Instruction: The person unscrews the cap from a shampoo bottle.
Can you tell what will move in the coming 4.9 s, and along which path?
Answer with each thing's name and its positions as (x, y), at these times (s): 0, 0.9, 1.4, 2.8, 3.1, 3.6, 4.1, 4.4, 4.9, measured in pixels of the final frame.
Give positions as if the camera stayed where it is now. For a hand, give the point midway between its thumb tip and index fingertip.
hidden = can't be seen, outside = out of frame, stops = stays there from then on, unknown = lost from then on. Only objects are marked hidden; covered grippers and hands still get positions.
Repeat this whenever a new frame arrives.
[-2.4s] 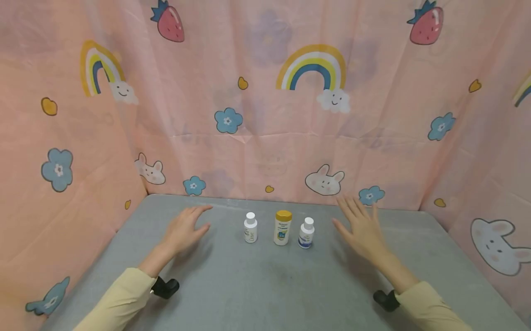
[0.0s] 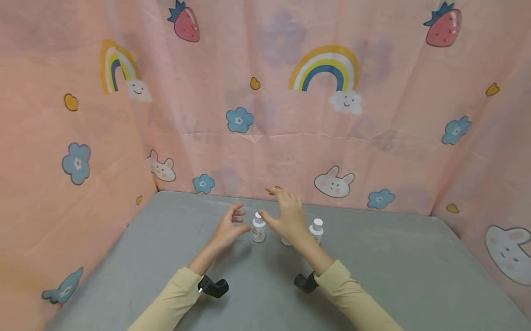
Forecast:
left hand: (254, 213) (264, 221) (267, 225) (263, 223) (262, 223) (261, 224) (261, 225) stops
right hand: (270, 199) (262, 207) (263, 209) (259, 211) (259, 211) (258, 212) stops

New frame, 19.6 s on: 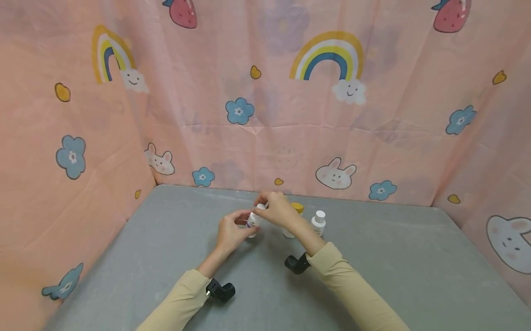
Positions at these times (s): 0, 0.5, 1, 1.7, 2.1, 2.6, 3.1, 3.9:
small white bottle: (252, 223) (251, 224) (250, 224) (248, 222) (247, 220) (246, 220) (243, 218) (240, 217)
left hand: (264, 219) (262, 220) (261, 220) (258, 218) (258, 218) (255, 216) (253, 213) (249, 213)

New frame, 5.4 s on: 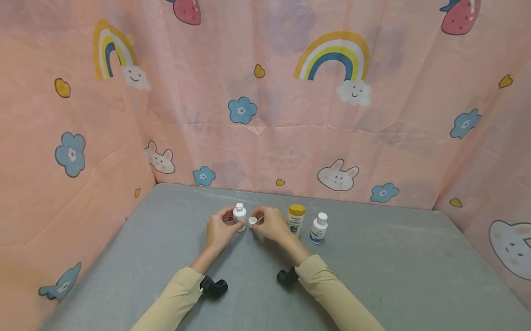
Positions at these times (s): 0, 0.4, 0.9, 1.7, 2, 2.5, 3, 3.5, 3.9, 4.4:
left hand: (249, 213) (249, 214) (248, 214) (247, 214) (246, 214) (244, 213) (246, 212) (259, 214) (266, 215) (278, 218)
right hand: (260, 221) (260, 222) (259, 225) (259, 224) (260, 223) (262, 220) (264, 216) (269, 212) (273, 211) (279, 212)

